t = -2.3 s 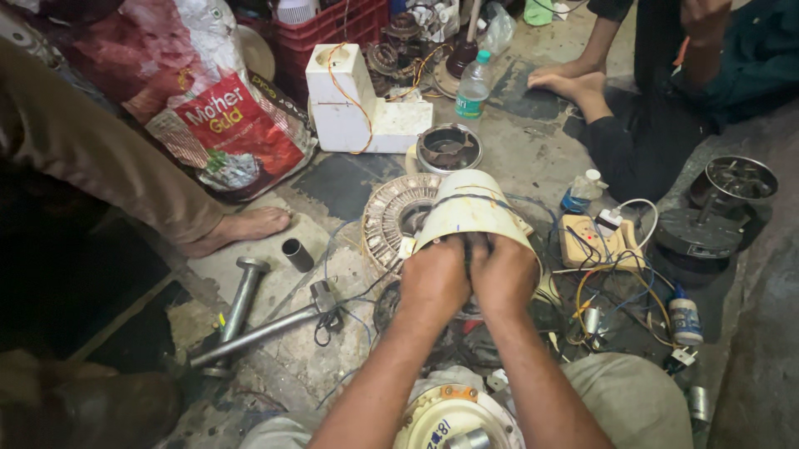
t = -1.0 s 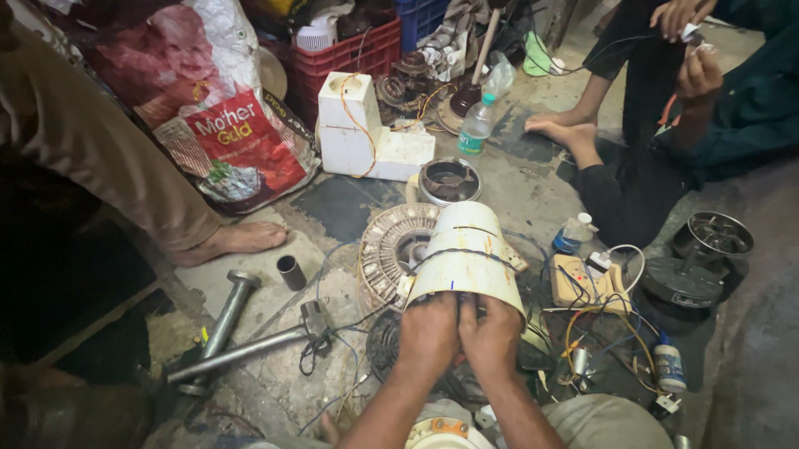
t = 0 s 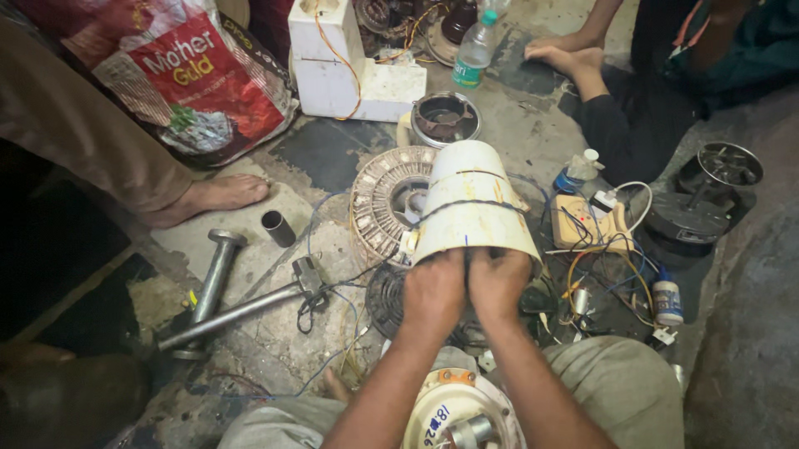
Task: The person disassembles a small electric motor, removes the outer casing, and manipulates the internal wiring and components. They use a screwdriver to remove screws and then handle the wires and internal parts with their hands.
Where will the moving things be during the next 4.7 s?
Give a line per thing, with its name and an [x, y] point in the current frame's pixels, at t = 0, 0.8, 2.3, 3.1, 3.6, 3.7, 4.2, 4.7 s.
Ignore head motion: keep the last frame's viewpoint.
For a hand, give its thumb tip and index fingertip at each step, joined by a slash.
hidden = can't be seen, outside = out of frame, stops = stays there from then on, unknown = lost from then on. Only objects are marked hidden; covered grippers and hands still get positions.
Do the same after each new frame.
cream conical motor housing: [472, 210] [474, 207] [470, 191] [473, 192] [482, 187] [479, 187] [483, 202] [466, 190]
left hand: [451, 270]/[451, 258] [456, 266]/[458, 250] [474, 246]/[465, 223] [466, 254]/[459, 216] [446, 217]/[425, 217] [439, 208]/[425, 212] [438, 155]/[423, 159] [401, 162]/[393, 169]
right hand: [479, 237]/[485, 222] [481, 234]/[492, 213] [473, 218]/[475, 191] [470, 201]/[478, 172] [478, 190]/[481, 164] [482, 231]/[491, 195] [544, 176]/[547, 156] [572, 147]/[556, 137]

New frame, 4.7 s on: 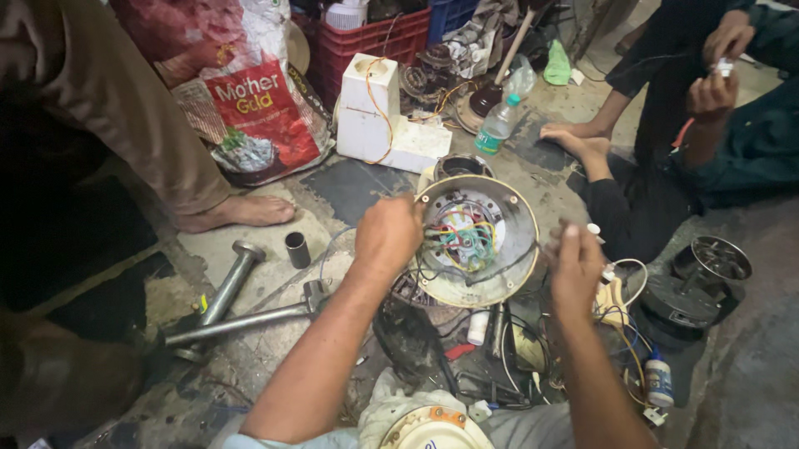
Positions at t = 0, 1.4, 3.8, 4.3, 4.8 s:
cream conical motor housing: [474, 239] [418, 234] hidden hidden [438, 251]
thin black power cord: [358, 308] [358, 308] [348, 298] [344, 300] [386, 307]
left hand: [421, 207]/[412, 212] [369, 209]/[361, 219] [333, 349]/[337, 339] [321, 370]/[313, 353] [379, 335]/[364, 330]
right hand: [570, 216]/[558, 207] [471, 170]/[443, 182] unknown

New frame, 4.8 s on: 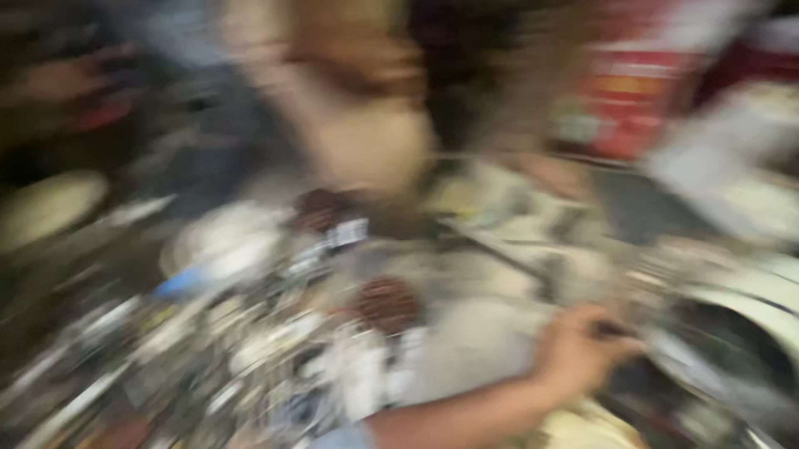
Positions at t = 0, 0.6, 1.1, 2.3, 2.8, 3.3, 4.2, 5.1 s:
thin black power cord: [611, 341] [675, 396] [654, 396] [578, 391] [574, 399] [593, 357] [534, 324] [565, 325]
left hand: [643, 349]/[621, 335] [740, 409]/[735, 394] [709, 431]/[728, 414] [634, 416]/[619, 413] [628, 426]/[614, 422] [671, 406]/[656, 396] [555, 341]/[560, 329] [630, 426]/[639, 410]
right hand: outside/[793, 312] outside/[767, 430] outside/[736, 436] outside/[664, 448] outside outside outside [640, 415]/[628, 393]

